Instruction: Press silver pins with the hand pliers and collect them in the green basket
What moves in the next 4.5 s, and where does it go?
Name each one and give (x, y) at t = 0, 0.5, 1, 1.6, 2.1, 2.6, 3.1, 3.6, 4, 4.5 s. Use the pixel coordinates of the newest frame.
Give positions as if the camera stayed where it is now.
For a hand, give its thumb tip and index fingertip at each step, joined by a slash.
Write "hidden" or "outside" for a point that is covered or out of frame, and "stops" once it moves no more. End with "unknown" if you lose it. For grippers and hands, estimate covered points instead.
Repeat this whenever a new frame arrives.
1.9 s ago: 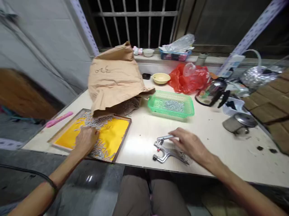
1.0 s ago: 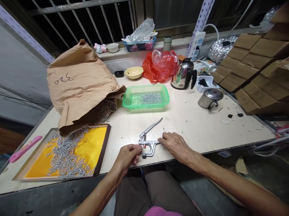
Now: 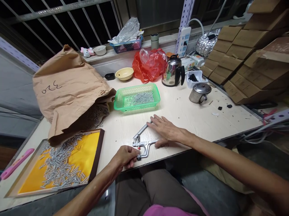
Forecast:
silver hand pliers: (144, 142) (144, 141) (150, 139) (153, 140) (153, 143) (146, 141) (144, 148) (144, 151) stops
left hand: (143, 150)/(138, 158) (143, 149)/(137, 158) (148, 145)/(149, 135) (153, 144)/(153, 137) (155, 144)/(152, 142) (159, 152)/(161, 144) (156, 178)/(156, 172) (61, 161)/(66, 160) (74, 150)/(76, 151) (80, 161)/(82, 163)
right hand: (157, 148)/(148, 124) (155, 145)/(150, 130) (154, 146)/(151, 133) (157, 144)/(157, 138) (157, 144)/(157, 142) (157, 128)/(157, 129) (138, 154)/(140, 157) (125, 136)/(123, 135) (139, 112)/(138, 103) (85, 156)/(87, 153)

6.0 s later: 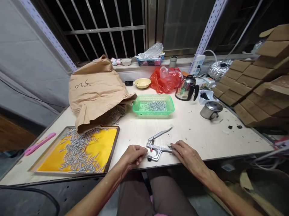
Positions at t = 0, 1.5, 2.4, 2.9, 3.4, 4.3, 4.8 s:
silver hand pliers: (158, 146) (158, 144) (163, 139) (164, 141) (165, 142) (155, 145) (153, 149)
left hand: (150, 149)/(146, 155) (158, 154)/(149, 157) (161, 143)/(164, 133) (167, 144)/(166, 141) (168, 143)/(165, 144) (170, 154)/(174, 154) unknown
right hand: (175, 150)/(170, 147) (169, 150)/(164, 132) (166, 149)/(166, 135) (167, 146)/(170, 140) (171, 146)/(172, 143) (165, 131)/(164, 132) (147, 150)/(147, 154)

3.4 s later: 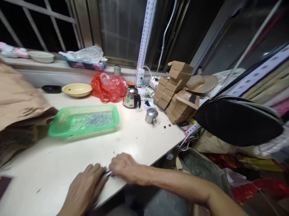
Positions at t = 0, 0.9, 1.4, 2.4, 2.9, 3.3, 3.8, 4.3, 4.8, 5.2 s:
silver hand pliers: (106, 173) (89, 187) (81, 200) (87, 189) (90, 185) (96, 182) (96, 181) (97, 182) (100, 182) (101, 183)
small silver pin: hidden hidden hidden hidden hidden (77, 204) (84, 204) (85, 206) (87, 209) (88, 210)
left hand: (108, 176)/(106, 177) (110, 192)/(116, 188) unknown
right hand: (114, 177)/(115, 172) (106, 158)/(106, 159) (71, 207)/(70, 215) unknown

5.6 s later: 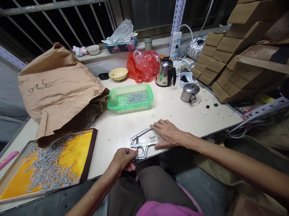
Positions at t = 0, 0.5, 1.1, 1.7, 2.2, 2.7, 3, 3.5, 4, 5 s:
silver hand pliers: (144, 143) (145, 140) (143, 141) (133, 149) (128, 151) (129, 157) (129, 157) (130, 156) (132, 147) (137, 141)
small silver pin: hidden hidden hidden hidden hidden hidden hidden hidden (108, 161) (132, 153)
left hand: (140, 152)/(135, 158) (143, 148)/(144, 136) (145, 144)/(145, 138) (147, 157)/(150, 149) (149, 171)/(154, 164) (48, 173)/(55, 170) (51, 171)/(53, 174) (48, 175)/(51, 175) (106, 157)/(107, 159) (134, 151)/(131, 157)
right hand: (155, 148)/(152, 129) (150, 145)/(151, 136) (148, 143)/(149, 140) (145, 137)/(147, 136) (122, 158)/(123, 158) (114, 127)/(111, 127) (122, 114)/(120, 109) (139, 154)/(136, 151) (144, 146)/(144, 148) (149, 139)/(149, 141)

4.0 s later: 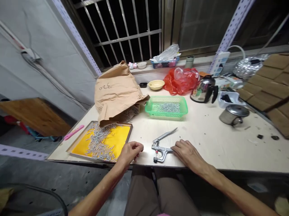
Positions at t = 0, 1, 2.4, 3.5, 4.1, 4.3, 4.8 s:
silver hand pliers: (163, 147) (167, 144) (167, 145) (175, 145) (167, 148) (164, 150) (166, 155)
small silver pin: (143, 151) (162, 153) (163, 153) hidden hidden hidden hidden
left hand: (142, 146)/(141, 149) (164, 151)/(160, 156) (165, 150)/(160, 156) (178, 146)/(175, 145) (180, 160)/(185, 157) (181, 165)/(185, 163) (111, 156)/(115, 153)
right hand: (175, 150)/(174, 153) (180, 147)/(179, 149) (176, 150)/(175, 138) (181, 146)/(182, 145) (177, 134)/(178, 135) (162, 148)/(163, 150) (155, 152)/(155, 157)

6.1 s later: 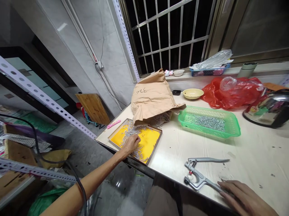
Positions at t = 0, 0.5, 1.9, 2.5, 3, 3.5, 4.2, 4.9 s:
silver hand pliers: (203, 176) (201, 172) (203, 161) (204, 162) (205, 162) (205, 162) (204, 163) (209, 165)
small silver pin: hidden hidden (192, 169) (195, 171) (196, 172) (197, 172) (197, 172) hidden
left hand: (138, 140)/(140, 142) (181, 159)/(178, 159) (198, 167)/(189, 171) (203, 171)/(193, 173) (202, 173)/(194, 175) (204, 175)/(196, 176) (206, 175)/(196, 176) (206, 174)/(212, 162)
right hand: (231, 198)/(217, 184) (223, 197)/(213, 184) (225, 173)/(221, 175) (227, 174)/(222, 176) (231, 177)/(221, 174) (231, 179)/(223, 176) (217, 172)/(213, 152) (215, 179)/(216, 164)

